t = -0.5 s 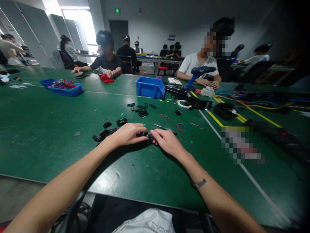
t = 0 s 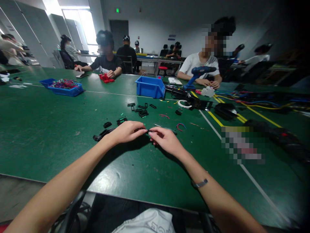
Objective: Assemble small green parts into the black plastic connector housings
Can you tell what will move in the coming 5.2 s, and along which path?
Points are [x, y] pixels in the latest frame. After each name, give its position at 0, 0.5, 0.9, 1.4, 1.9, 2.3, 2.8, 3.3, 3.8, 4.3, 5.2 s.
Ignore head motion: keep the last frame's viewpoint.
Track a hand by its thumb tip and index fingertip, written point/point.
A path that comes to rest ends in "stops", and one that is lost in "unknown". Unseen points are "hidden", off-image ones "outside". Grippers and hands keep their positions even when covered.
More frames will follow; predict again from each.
black plastic connector housing: [148, 131] [148, 129] [150, 126] [149, 127] [148, 130] [147, 133] [146, 139] stops
small green plastic insert: hidden hidden hidden hidden hidden hidden hidden [142, 130] [148, 135] [149, 134] [149, 133]
left hand: [147, 132]/[145, 133] [144, 127]/[138, 132] [139, 133]/[139, 132] [137, 133]/[138, 134] [137, 135]/[137, 133] [135, 126]/[133, 125] [132, 120]/[130, 120] [141, 131]/[140, 130] [147, 137]/[146, 136] [138, 132]/[137, 132] [129, 131]/[130, 132]
right hand: [150, 134]/[148, 133] [151, 133]/[149, 132] [153, 130]/[152, 130] [152, 131]/[151, 131] [151, 133]/[150, 133] [150, 136]/[150, 138] [149, 142]/[148, 142] [150, 135]/[148, 133] [149, 134]/[148, 139] [150, 134]/[150, 138] [151, 132]/[151, 136]

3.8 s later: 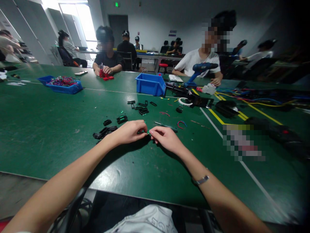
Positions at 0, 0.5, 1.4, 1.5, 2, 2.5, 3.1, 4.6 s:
left hand: [147, 134]/[146, 134] [138, 130]/[138, 130] [129, 129]/[130, 130] [129, 128]/[129, 130] [129, 128]/[129, 130] [126, 127]/[126, 129] [128, 126]/[127, 128] [146, 133]/[147, 131]

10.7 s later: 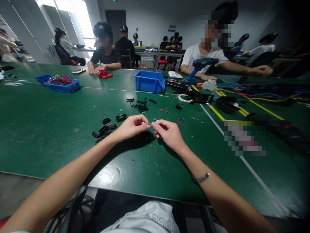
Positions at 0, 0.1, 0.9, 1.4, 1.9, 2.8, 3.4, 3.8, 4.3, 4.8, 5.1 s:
black plastic connector housing: hidden hidden hidden hidden hidden hidden hidden [151, 133] [151, 125] [152, 122] [151, 122]
small green plastic insert: [150, 125] [150, 125] [150, 125] [150, 126] [150, 125] [151, 127] hidden hidden hidden hidden [147, 120]
left hand: [151, 127]/[147, 127] [151, 127]/[147, 127] [151, 127]/[147, 130] [151, 128]/[146, 130] [151, 127]/[147, 130] [151, 130]/[151, 128] [147, 122]/[144, 127] [147, 121]/[141, 127] [147, 118]/[143, 123] [147, 118]/[143, 125] [145, 117]/[142, 126]
right hand: [152, 124]/[151, 128] [152, 124]/[151, 128] [152, 124]/[151, 128] [152, 125]/[151, 129] [152, 125]/[152, 129] [152, 124]/[153, 132] [149, 132]/[147, 130] [149, 136]/[146, 134] [151, 128]/[149, 124] [154, 126]/[151, 122] [153, 127]/[150, 122]

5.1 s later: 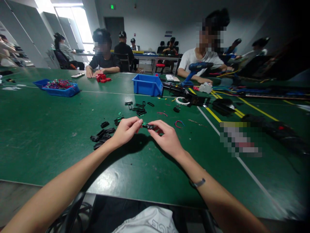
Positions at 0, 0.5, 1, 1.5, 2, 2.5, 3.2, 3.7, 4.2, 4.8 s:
small green plastic insert: [144, 124] [143, 124] [142, 119] [142, 119] [143, 120] [144, 121] [143, 120] [142, 121] [142, 121] [140, 118]
left hand: [142, 121]/[140, 130] [142, 121]/[139, 130] [142, 120]/[140, 122] [143, 121]/[140, 119] [142, 121]/[142, 119] [142, 120]/[143, 119] [143, 121]/[143, 119] [142, 122]/[145, 117] [142, 121]/[146, 115] [143, 121]/[141, 115]

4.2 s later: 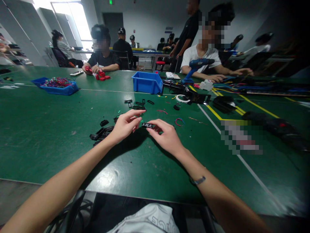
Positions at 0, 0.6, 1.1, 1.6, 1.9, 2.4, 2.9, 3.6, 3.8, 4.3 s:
small green plastic insert: [141, 119] [139, 116] [138, 116] [137, 117] [138, 118] [140, 119] [141, 118] [146, 123] [147, 124] [148, 124]
left hand: [142, 119]/[145, 112] [143, 118]/[141, 113] [143, 119]/[139, 114] [144, 120]/[138, 116] [145, 120]/[141, 119] [143, 118]/[143, 116] [142, 117]/[141, 113] [147, 126]/[148, 124] stops

